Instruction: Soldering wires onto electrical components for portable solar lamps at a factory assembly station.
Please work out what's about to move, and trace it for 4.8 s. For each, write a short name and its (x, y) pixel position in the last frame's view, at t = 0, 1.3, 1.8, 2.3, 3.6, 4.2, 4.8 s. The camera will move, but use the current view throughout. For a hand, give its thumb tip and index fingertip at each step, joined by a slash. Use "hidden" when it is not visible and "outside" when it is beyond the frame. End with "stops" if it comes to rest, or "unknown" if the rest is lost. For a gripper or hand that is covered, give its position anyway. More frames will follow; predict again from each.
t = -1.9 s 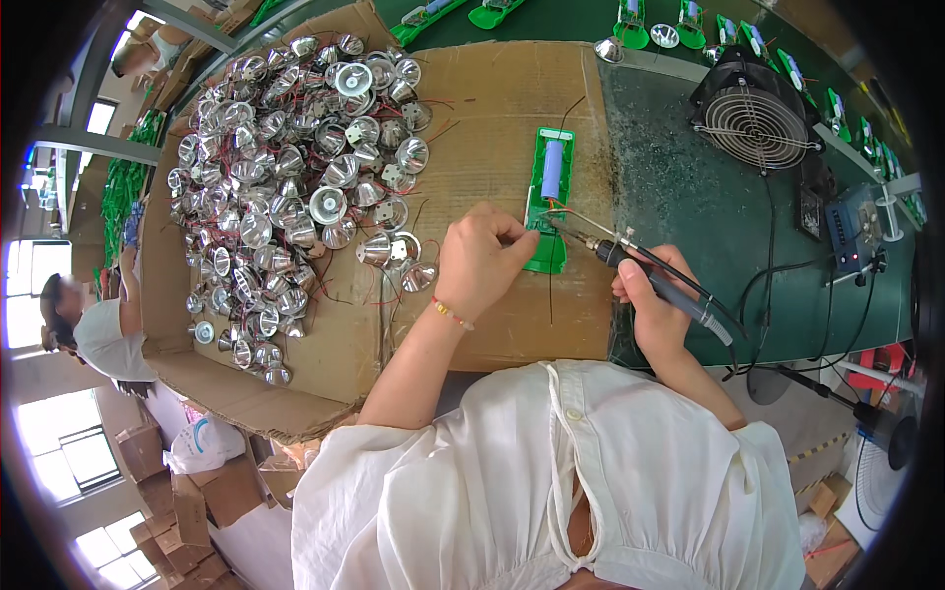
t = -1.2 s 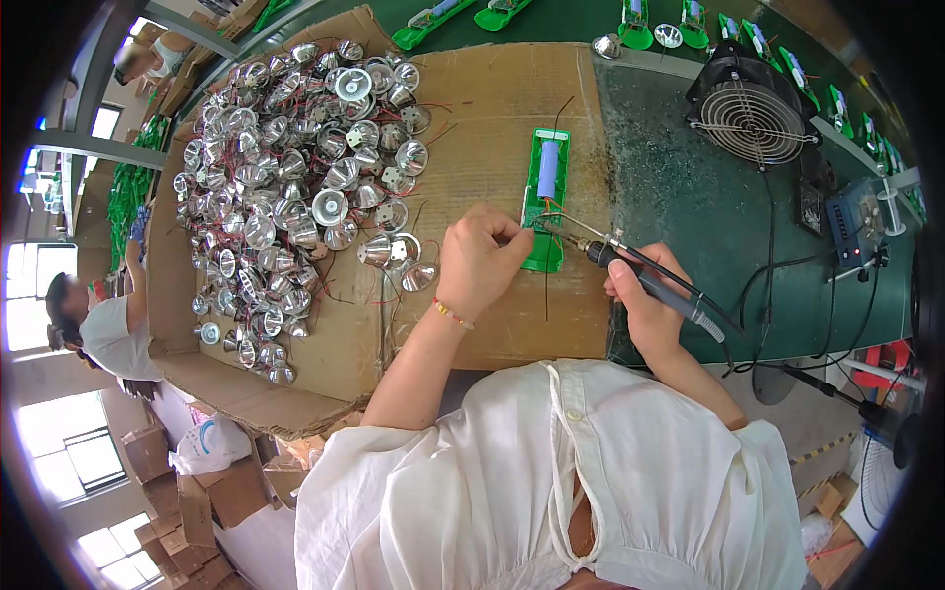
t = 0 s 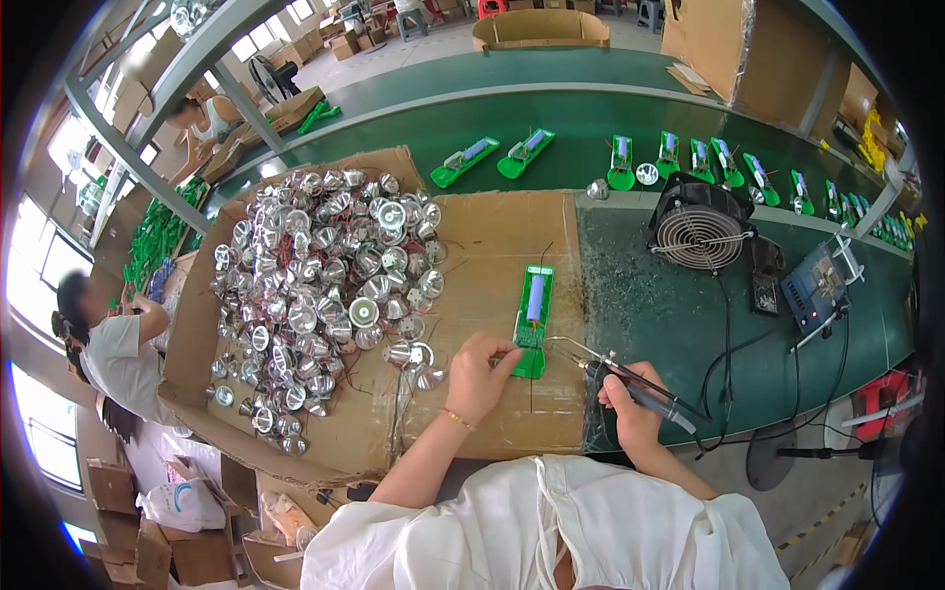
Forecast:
soldering iron with solder feeder: (635, 388) (616, 384) (633, 379) (644, 376) (660, 359) (649, 353) (649, 350)
green lamp housing with battery: (533, 320) (530, 320) (531, 317) (537, 310) (645, 159) stops
green lamp housing with battery: (526, 152) (526, 152) (526, 152) (526, 152) (526, 152) (526, 152) (538, 315)
silver reflector cup with wires: hidden hidden hidden (515, 337) (622, 174) stops
left hand: (516, 352)/(511, 346) (517, 346)/(510, 347) (518, 347)/(509, 349) (514, 359)/(501, 356) (505, 262)/(491, 241) (528, 183)/(505, 173) (546, 293)/(527, 263)
right hand: (608, 376)/(615, 376) (595, 370)/(602, 371) (616, 366)/(621, 363) (625, 366)/(631, 363) (634, 339)/(640, 341) stops

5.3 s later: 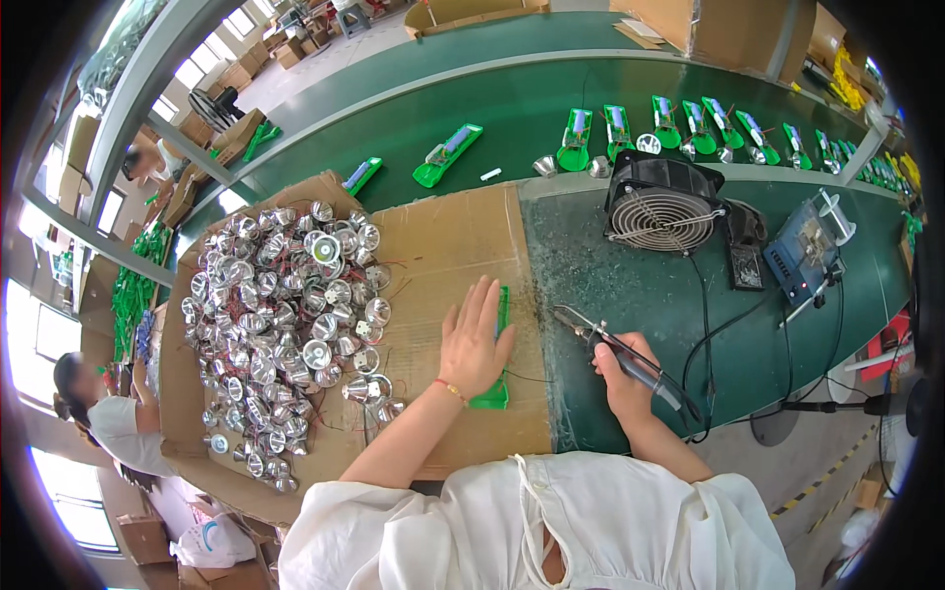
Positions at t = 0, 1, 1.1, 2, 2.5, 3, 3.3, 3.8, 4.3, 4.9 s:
soldering iron with solder feeder: (629, 360) (622, 359) (624, 359) (625, 350) (626, 352) (629, 352) (613, 380) (577, 404) (576, 405) (570, 398)
small white LED strip: (490, 174) (514, 175) (513, 180) (492, 285) (506, 284) stops
left hand: (510, 330)/(493, 281) (491, 191)/(500, 174) (490, 196)/(500, 179) (478, 281)/(477, 274) (461, 257)/(451, 246) (404, 287)/(396, 287) (448, 360)/(440, 359) (472, 373)/(465, 372) unknown
right hand: (599, 343)/(606, 343) (597, 350)/(604, 348) (596, 349)/(604, 347) (601, 336)/(606, 334) (600, 335)/(605, 333) (604, 336)/(609, 332) (588, 375)/(597, 366) (546, 397)/(559, 391) (549, 401)/(563, 393) (548, 389)/(559, 385)

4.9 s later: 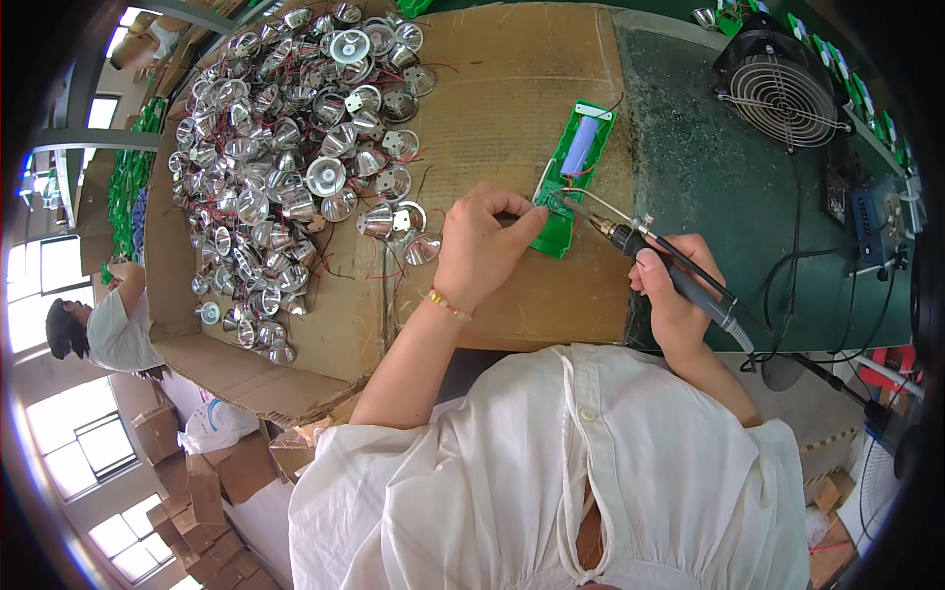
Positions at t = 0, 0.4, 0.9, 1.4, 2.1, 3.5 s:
soldering iron with solder feeder: (664, 270) (668, 264) (664, 271) (684, 276) (731, 259) (822, 282)
green lamp housing with battery: (570, 178) (569, 178) (571, 178) (572, 180) (612, 140) outside
silver reflector cup with wires: hidden hidden hidden hidden (573, 244) (717, 10)
left hand: (538, 213)/(527, 216) (538, 215)/(526, 219) (539, 215)/(529, 220) (540, 216)/(529, 220) (550, 190)/(545, 189) (540, 259)/(544, 223)
right hand: (641, 252)/(650, 250) (644, 241)/(650, 246) (640, 250)/(648, 250) (661, 256)/(668, 249) (718, 243)/(722, 242) (822, 256)/(820, 252)

